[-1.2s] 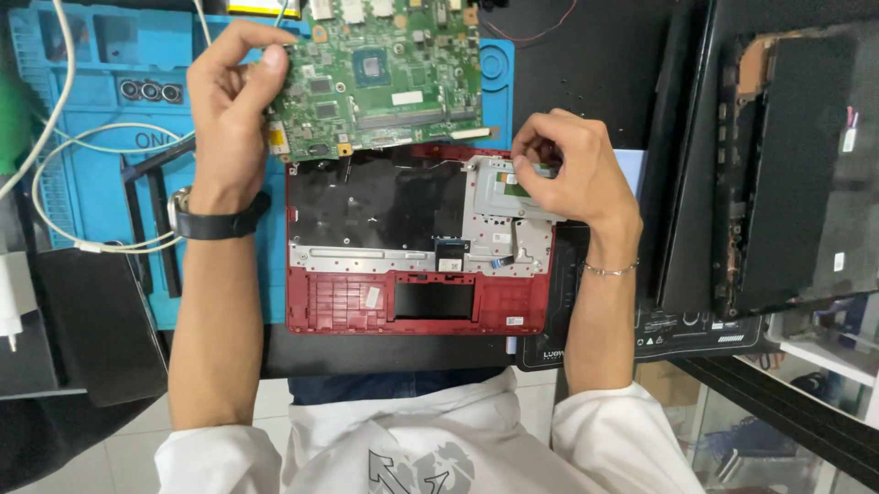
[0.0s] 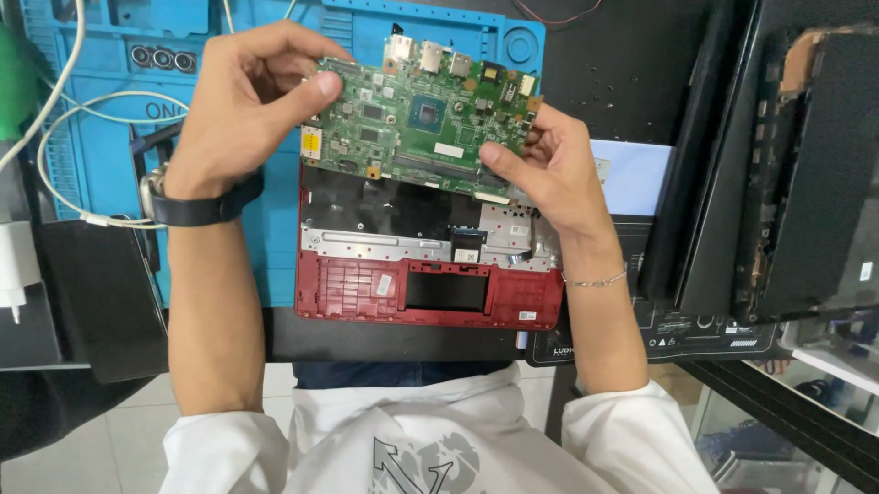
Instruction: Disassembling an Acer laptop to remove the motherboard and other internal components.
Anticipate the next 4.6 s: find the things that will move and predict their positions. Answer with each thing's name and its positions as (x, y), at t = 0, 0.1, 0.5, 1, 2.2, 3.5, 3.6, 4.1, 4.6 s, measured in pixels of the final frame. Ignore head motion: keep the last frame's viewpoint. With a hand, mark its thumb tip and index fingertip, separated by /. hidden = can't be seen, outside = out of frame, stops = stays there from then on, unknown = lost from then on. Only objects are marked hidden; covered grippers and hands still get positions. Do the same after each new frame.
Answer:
green laptop motherboard: (419, 121) (404, 121) (434, 122) (454, 155) (434, 131) (383, 110) (356, 84) (341, 256) (345, 222)
left hand: (335, 82)/(341, 64) (321, 74)/(329, 62) (274, 26)/(311, 33) (294, 55)/(333, 55) (312, 77)/(334, 89) (282, 82)/(290, 74) (245, 58)/(254, 51) (294, 189)/(308, 183) (295, 170)/(300, 171)
right hand: (485, 151)/(484, 114) (488, 150)/(480, 123) (543, 103)/(525, 84) (555, 92)/(527, 86) (508, 124)/(496, 102) (516, 115)/(517, 78) (525, 107)/(527, 75) (452, 172)/(447, 143) (447, 176)/(441, 150)

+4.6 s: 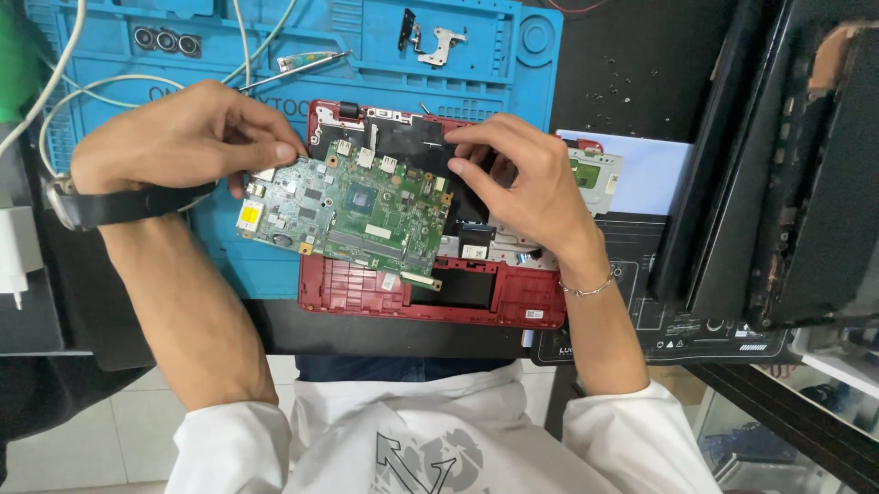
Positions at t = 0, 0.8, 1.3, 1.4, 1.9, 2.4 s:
green laptop motherboard: (349, 211) (367, 196) (369, 192) (370, 191) (365, 184) (365, 161)
left hand: (297, 158)/(303, 159) (304, 164)/(313, 161) (303, 162)/(297, 151) (302, 160)/(298, 146) (288, 147)/(295, 138) (275, 131)/(274, 127)
right hand: (455, 165)/(449, 138) (425, 266)/(411, 151) (429, 251)/(406, 150) (428, 249)/(406, 150) (457, 191)/(454, 121) (494, 213)/(490, 197)

